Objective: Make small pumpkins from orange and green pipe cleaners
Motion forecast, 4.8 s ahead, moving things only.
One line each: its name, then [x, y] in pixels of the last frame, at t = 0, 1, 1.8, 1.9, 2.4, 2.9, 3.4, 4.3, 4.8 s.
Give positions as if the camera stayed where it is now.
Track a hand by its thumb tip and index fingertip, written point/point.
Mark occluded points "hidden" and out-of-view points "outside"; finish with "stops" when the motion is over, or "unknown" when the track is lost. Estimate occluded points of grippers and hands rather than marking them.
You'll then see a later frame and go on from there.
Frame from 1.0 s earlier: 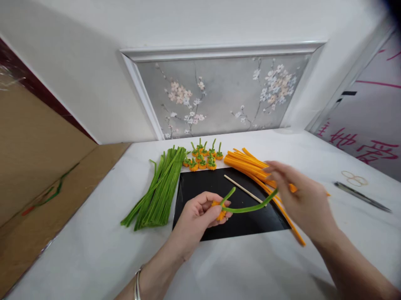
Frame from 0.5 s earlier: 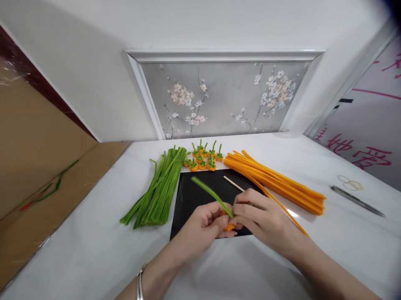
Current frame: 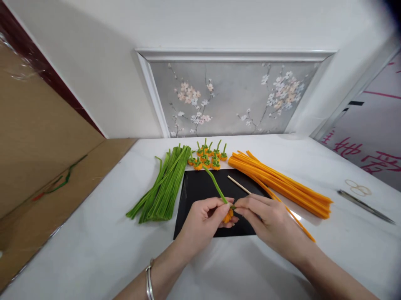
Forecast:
orange pipe cleaner pumpkin with long green stem: [228, 212] [233, 211] [228, 204] [227, 206] [225, 204] [228, 209] [224, 208] [226, 214] [231, 205]
left hand: [233, 205]/[237, 216] [241, 218]/[242, 221] [231, 202]/[236, 213] [227, 200]/[235, 208] [226, 208]/[235, 208] [226, 213]/[234, 215] [218, 207]/[226, 207] [231, 219]/[232, 219] [228, 204]/[239, 206]
right hand: [240, 208]/[234, 215] [245, 201]/[241, 209] [231, 214]/[229, 223] [236, 209]/[235, 216] [229, 216]/[227, 222] [229, 213]/[229, 222] [234, 212]/[228, 210] [229, 203]/[230, 213] [237, 190]/[243, 205]

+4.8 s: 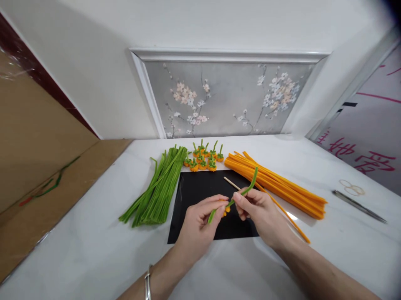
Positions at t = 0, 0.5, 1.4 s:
left hand: [224, 207]/[234, 209] [225, 202]/[227, 201] [225, 202]/[226, 196]
right hand: [232, 192]/[239, 208] [225, 213]/[226, 210] [226, 205]/[227, 208]

